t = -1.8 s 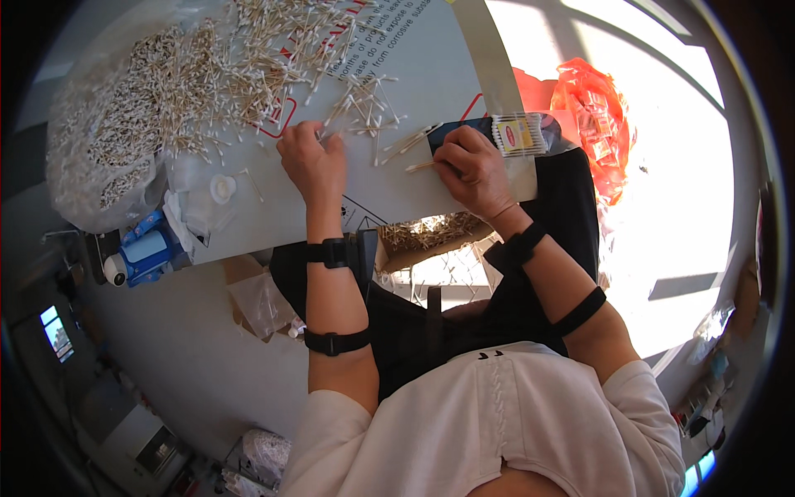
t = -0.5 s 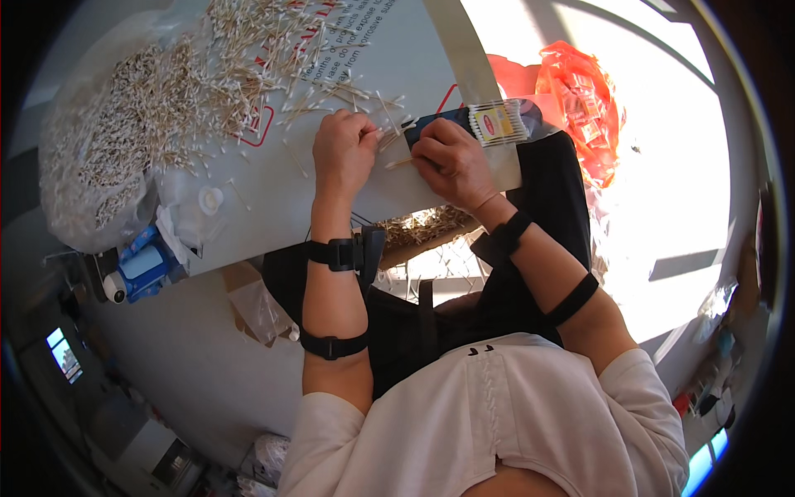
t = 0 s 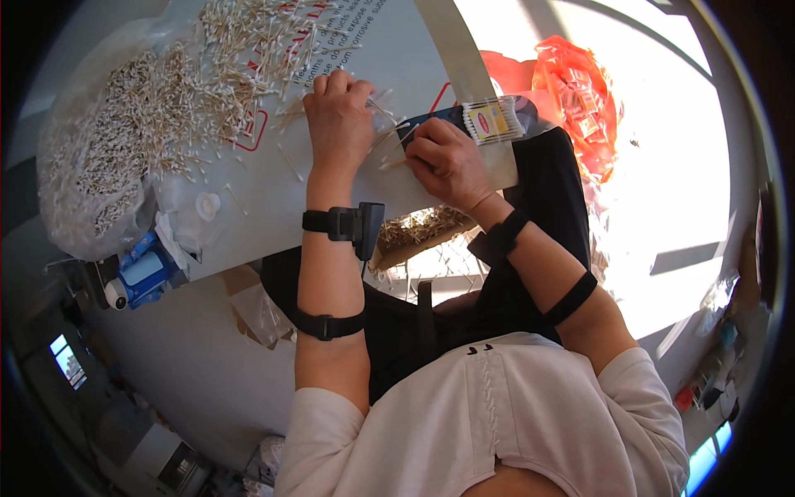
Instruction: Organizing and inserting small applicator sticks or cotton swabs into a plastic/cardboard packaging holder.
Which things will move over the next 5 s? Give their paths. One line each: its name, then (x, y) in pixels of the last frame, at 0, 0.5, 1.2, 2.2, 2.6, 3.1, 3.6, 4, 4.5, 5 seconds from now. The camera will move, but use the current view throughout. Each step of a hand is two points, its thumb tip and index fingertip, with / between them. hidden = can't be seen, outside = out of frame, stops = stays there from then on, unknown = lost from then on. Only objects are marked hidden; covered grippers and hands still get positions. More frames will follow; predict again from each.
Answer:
row of cotton swabs: hidden hidden (392, 146) (417, 141) stops
left hand: (367, 105)/(367, 92) (369, 91)/(365, 83) (353, 149)/(327, 126) (401, 144)/(399, 135) (395, 132)/(390, 126) (385, 121)/(381, 118) (391, 126)/(392, 118) (400, 128)/(401, 121) (393, 126)/(394, 122) (384, 107)/(387, 106)
right hand: (414, 159)/(419, 157) (413, 159)/(419, 159) (428, 138)/(429, 104) (437, 132)/(426, 110) (439, 129)/(429, 106) (435, 132)/(429, 96) (437, 127)/(435, 96) (436, 128)/(434, 99) (439, 124)/(432, 97) (445, 115)/(439, 92)

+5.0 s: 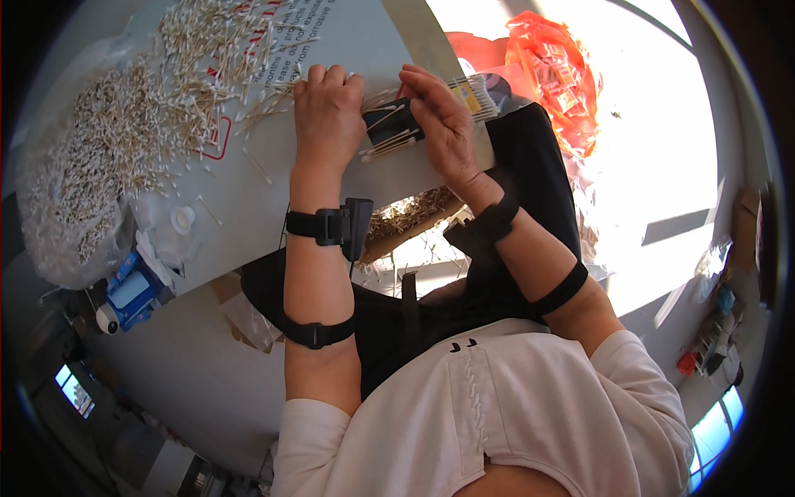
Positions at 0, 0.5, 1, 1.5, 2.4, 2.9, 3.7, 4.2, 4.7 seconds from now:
left hand: (351, 98)/(354, 96) (363, 130)/(364, 123) (354, 123)/(355, 119) (341, 119)/(327, 93) (369, 158)/(372, 153) (369, 155)/(370, 144) (382, 145)/(381, 137) (384, 150)/(384, 144) (380, 148)/(381, 146)
right hand: (414, 100)/(405, 76) (411, 101)/(399, 76) (413, 98)/(399, 76) (409, 96)/(398, 78) (412, 93)/(398, 78) (421, 90)/(401, 76) (425, 149)/(423, 130) (422, 188)/(405, 156) (419, 194)/(411, 172)

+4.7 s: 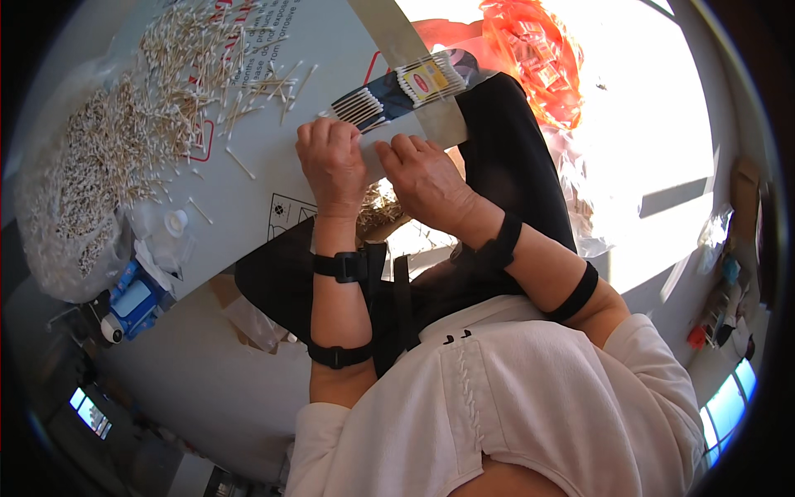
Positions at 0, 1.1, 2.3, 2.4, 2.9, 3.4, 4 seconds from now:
left hand: (356, 135)/(355, 132) (356, 138)/(355, 135) (356, 128)/(355, 121) (355, 128)/(356, 120) (348, 118)/(343, 91) (329, 125)/(309, 101) (299, 108)/(284, 100)
right hand: (398, 176)/(388, 155) (401, 179)/(381, 150) (399, 181)/(384, 159) (399, 181)/(384, 158) (400, 180)/(382, 155) (386, 144)/(379, 115) (380, 98)/(372, 74)

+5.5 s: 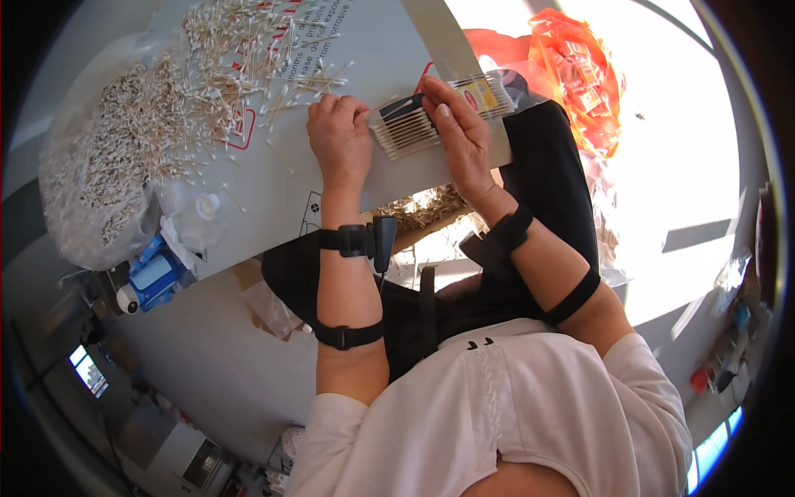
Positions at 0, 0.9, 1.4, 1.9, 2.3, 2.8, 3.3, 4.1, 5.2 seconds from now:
left hand: (358, 116)/(359, 111) (376, 106)/(374, 103) (326, 162)/(317, 168) (360, 120)/(360, 115) (368, 120)/(356, 96) (349, 116)/(349, 91) (377, 126)/(348, 96) (435, 153)/(391, 105) (432, 151)/(391, 104)
right hand: (439, 104)/(426, 81) (432, 89)/(421, 68) (439, 84)/(424, 64) (442, 83)/(424, 65) (434, 92)/(420, 69) (427, 84)/(415, 63) (433, 84)/(424, 64) (442, 130)/(437, 123) (438, 132)/(435, 124)

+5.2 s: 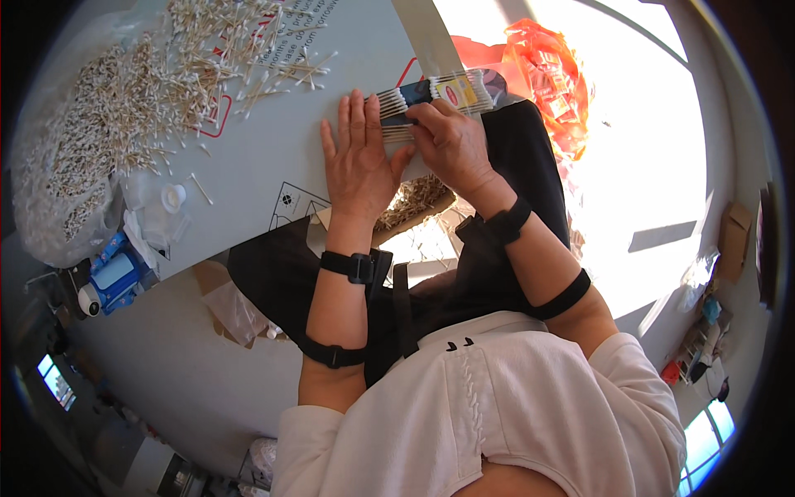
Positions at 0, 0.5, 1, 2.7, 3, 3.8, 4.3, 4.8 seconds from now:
row of cotton swabs: (388, 116) (387, 114) (388, 113) (390, 116) (382, 117) (387, 113) (398, 110) (424, 99)
right hand: (415, 126)/(413, 118) (411, 124)/(407, 106) (408, 125)/(407, 105) (394, 72)/(392, 67) (423, 83)/(414, 65) (415, 110)/(405, 69) (416, 122)/(404, 85) unknown

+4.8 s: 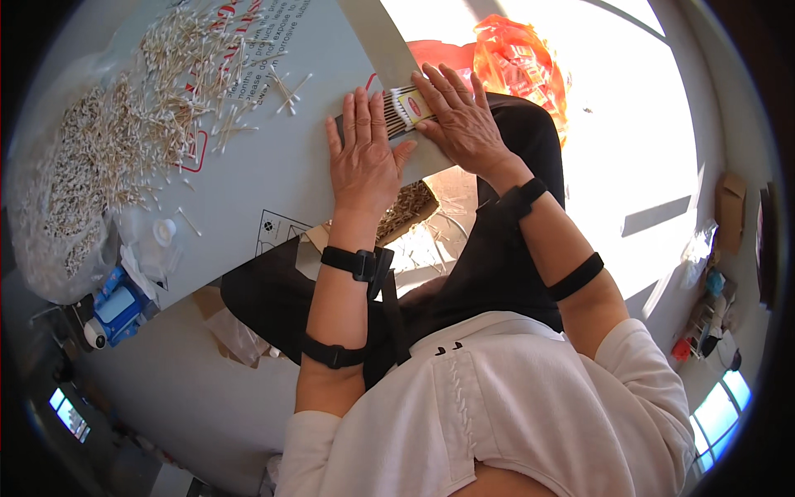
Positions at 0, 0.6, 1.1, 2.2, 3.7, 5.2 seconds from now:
row of cotton swabs: (391, 113) (395, 114) (413, 106) hidden hidden hidden
flat dark guide strip: (363, 122) (367, 125) (371, 117) (335, 138) (332, 136) (340, 132)
left hand: (410, 140)/(375, 93) (371, 101)/(347, 75) (393, 91)/(376, 63) (293, 133)/(290, 129) (275, 145)/(266, 140) (291, 103)/(284, 101)

